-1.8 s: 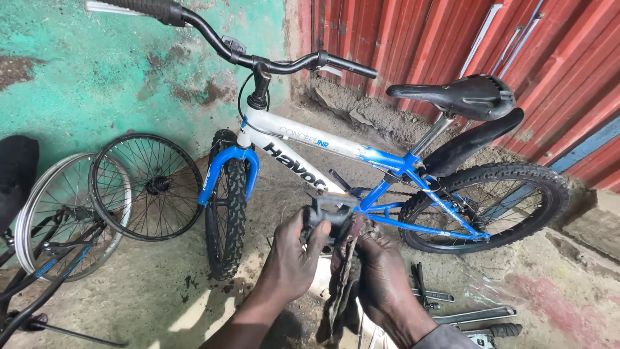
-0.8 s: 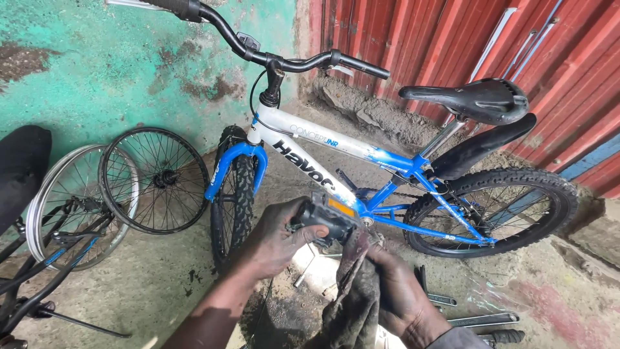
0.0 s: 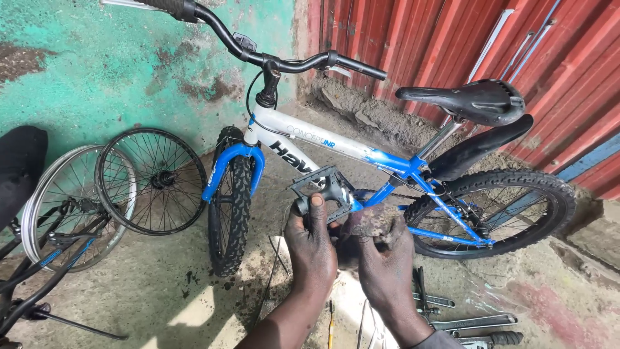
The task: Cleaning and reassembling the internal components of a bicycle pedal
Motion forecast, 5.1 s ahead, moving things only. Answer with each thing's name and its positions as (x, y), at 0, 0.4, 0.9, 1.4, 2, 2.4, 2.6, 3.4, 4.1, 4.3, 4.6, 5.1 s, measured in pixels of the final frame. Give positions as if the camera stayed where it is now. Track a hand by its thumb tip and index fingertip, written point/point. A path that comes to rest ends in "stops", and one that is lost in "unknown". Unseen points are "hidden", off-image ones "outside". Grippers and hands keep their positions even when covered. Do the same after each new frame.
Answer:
black bicycle pedal with orange reflectors: (323, 193) (331, 189) (332, 192) (333, 186) (311, 180) (330, 196) (323, 188) (286, 171) (317, 183) (314, 193) (315, 193) (327, 202)
dirty maroon rag: (366, 231) (357, 269) (353, 267) (333, 271) (335, 286) (336, 274) (340, 270) (313, 259) (393, 261) (388, 263) (374, 257) (368, 287)
left hand: (314, 198)/(331, 197) (321, 187)/(332, 199) (329, 188)/(340, 201) (335, 185)/(340, 194) (314, 178)/(319, 185) (332, 193)/(336, 205) (323, 181)/(327, 200) (288, 171)/(297, 182) (296, 181)/(330, 196) (288, 179)/(326, 187) (293, 183)/(321, 188) (323, 209)/(319, 191)
right hand: (356, 220)/(349, 224) (371, 229)/(371, 231) (376, 237)/(381, 246) (342, 242)/(341, 261) (338, 267)/(340, 264) (349, 230)/(348, 238) (358, 224)/(361, 227) (331, 258)/(327, 245) (420, 249)/(394, 175) (374, 255)/(362, 202) (354, 242)/(342, 205) (368, 228)/(347, 220)

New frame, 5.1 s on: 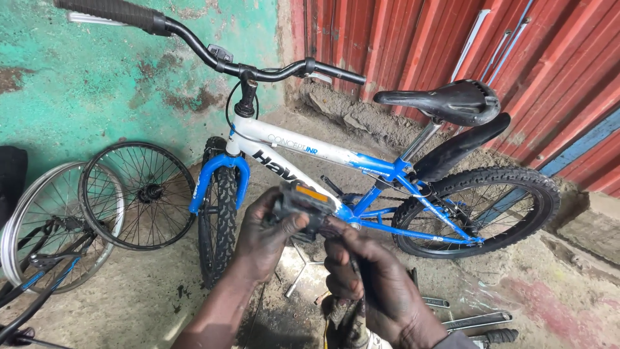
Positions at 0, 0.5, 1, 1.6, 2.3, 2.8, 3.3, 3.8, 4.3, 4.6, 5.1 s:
black bicycle pedal with orange reflectors: (307, 210) (299, 213) (302, 220) (297, 223) (314, 207) (306, 208) (312, 234) (312, 247) (299, 251) (295, 268) (309, 259)
dirty maroon rag: (349, 296) (326, 286) (340, 313) (317, 305) (334, 311) (331, 309) (347, 313) (350, 319) (341, 321) (342, 330) (343, 330)
left hand: (302, 218)/(299, 199) (305, 215)/(301, 203) (302, 227)/(300, 210) (298, 216)/(302, 210) (328, 239)/(292, 168) (317, 244)/(284, 180) (308, 236)/(335, 226) (292, 253)/(325, 249) (294, 258)/(306, 247) (303, 283)/(305, 260) (305, 255)/(308, 249)
right hand: (346, 235)/(327, 228) (313, 254)/(314, 222) (332, 251)/(334, 257) (302, 265)/(307, 231) (366, 211)/(360, 266) (343, 225)/(350, 279) (347, 222)/(363, 256) (351, 225)/(368, 271) (313, 258)/(299, 261) (307, 287)/(312, 291) (327, 258)/(311, 255)

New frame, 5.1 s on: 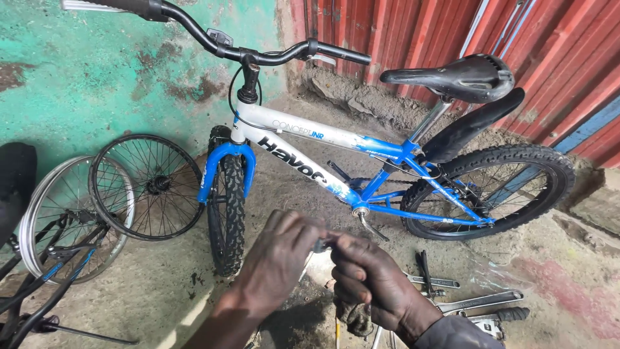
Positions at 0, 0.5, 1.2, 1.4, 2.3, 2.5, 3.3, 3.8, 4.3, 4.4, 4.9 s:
black bicycle pedal with orange reflectors: (318, 243) (306, 270) (319, 242) (310, 244) (293, 234) (290, 219) (323, 235) (322, 237) (309, 238) (309, 245) (314, 258)
dirty maroon rag: (355, 312) (341, 319) (338, 304) (343, 298) (333, 310) (340, 297) (353, 270) (359, 265) (352, 270) (349, 276) (358, 261)
left hand: (314, 240)/(317, 234) (307, 287)/(313, 245) (340, 271)/(323, 204) (330, 263)/(322, 211) (308, 252)/(310, 211) (285, 228)/(298, 202) (320, 281)/(338, 202) (328, 280)/(331, 201) (319, 263)/(318, 205) (293, 228)/(329, 214) (333, 222)/(338, 213)
right hand: (337, 242)/(320, 240) (308, 304)/(320, 287) (338, 244)/(334, 250) (342, 256)/(339, 260) (343, 243)/(314, 240) (348, 234)/(325, 232) (361, 226)/(347, 219) (361, 224)/(347, 219) (357, 225)/(347, 220) (352, 227)/(352, 220) (347, 223)/(359, 213)

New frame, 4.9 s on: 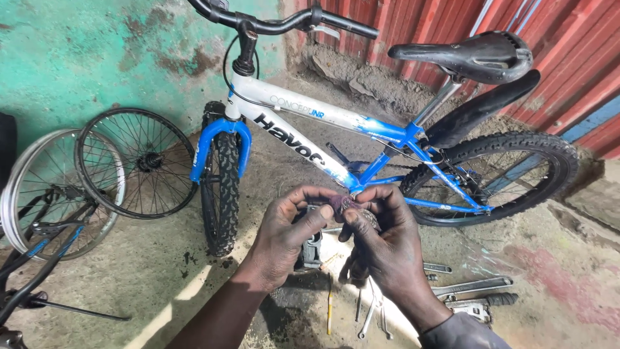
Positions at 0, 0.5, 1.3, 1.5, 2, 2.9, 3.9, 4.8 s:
black bicycle pedal with orange reflectors: (310, 247) (307, 233) (313, 245) (309, 246) (328, 217) (316, 228) (256, 250) (230, 237)
dirty maroon rag: (356, 252) (344, 267) (343, 257) (342, 267) (366, 278) (355, 275) (318, 259) (273, 277)
three-way Y socket wrench: (329, 231) (329, 231) (329, 231) (329, 231) (329, 231) hidden (361, 243) (402, 267)
left hand: (331, 211)/(337, 201) (290, 180)/(321, 209) (313, 191)/(333, 218) (310, 193)/(326, 218) (316, 204)/(305, 186) (324, 223)/(330, 212) (279, 266)/(265, 231) (235, 239)/(244, 205)
right hand: (346, 212)/(360, 201) (323, 234)/(320, 226) (324, 233)/(326, 230) (321, 240)/(316, 236) (353, 214)/(345, 209) (342, 222)/(361, 213) (357, 244)/(364, 238) (398, 256)/(366, 245)

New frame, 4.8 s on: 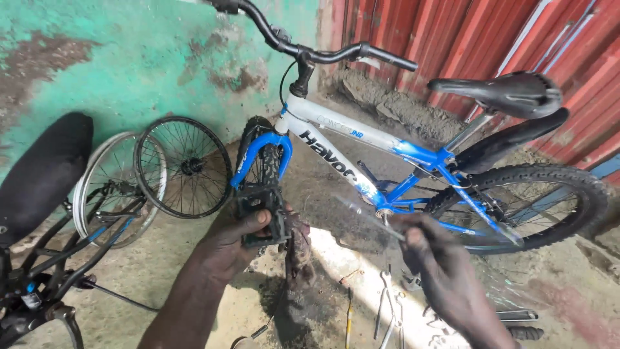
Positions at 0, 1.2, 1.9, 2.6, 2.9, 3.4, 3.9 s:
black bicycle pedal with orange reflectors: (262, 215) (271, 209) (263, 219) (268, 222) (270, 229) (279, 236) (287, 265)
dirty maroon rag: (298, 252) (301, 232) (292, 251) (294, 256) (297, 267) (302, 270) (302, 293)
three-way Y socket wrench: (417, 242) (424, 235) (380, 249) (375, 256) (371, 263) (368, 277) (365, 310)
left hand: (267, 215)/(274, 189) (280, 209)/(288, 197) (275, 221)/(272, 201) (278, 227)/(275, 201) (279, 235)/(274, 200) (289, 245)/(286, 222) (299, 246)/(286, 231)
right hand: (413, 232)/(384, 225) (441, 185)/(397, 230) (353, 241)/(344, 234) (348, 249)/(338, 243) (345, 258)/(334, 250) (341, 268)/(328, 264) (353, 308)/(332, 286)

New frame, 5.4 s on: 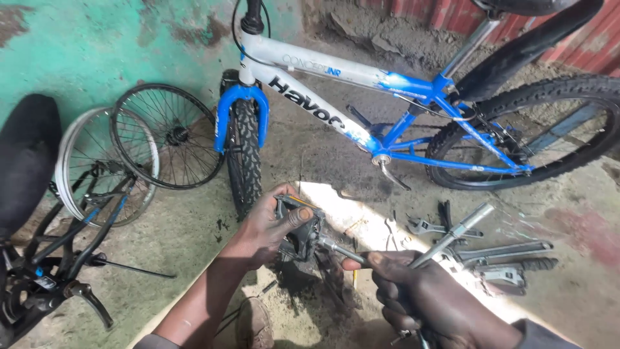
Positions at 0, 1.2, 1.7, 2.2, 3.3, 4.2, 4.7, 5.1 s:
black bicycle pedal with orange reflectors: (298, 229) (277, 214) (270, 197) (291, 212) (268, 219) (292, 228) (296, 215) (275, 209)
dirty maroon rag: (327, 267) (316, 250) (303, 219) (322, 246) (294, 267) (300, 294) (325, 242) (360, 244)
three-way Y socket wrench: (402, 273) (416, 253) (424, 225) (404, 244) (373, 272) (368, 293) (349, 250) (386, 232)
left hand: (307, 210)/(300, 204) (265, 186)/(294, 183) (258, 173)/(282, 183) (291, 182)/(296, 188) (280, 201)/(268, 194) (274, 233)/(307, 217) (274, 180)/(278, 189) (255, 180)/(279, 176)
right hand: (370, 256)/(344, 265) (411, 227)/(427, 257) (406, 223)/(396, 220) (379, 243)/(367, 229) (341, 253)/(325, 248) (342, 268)/(321, 275) (322, 261)/(336, 195) (370, 224)/(369, 214)

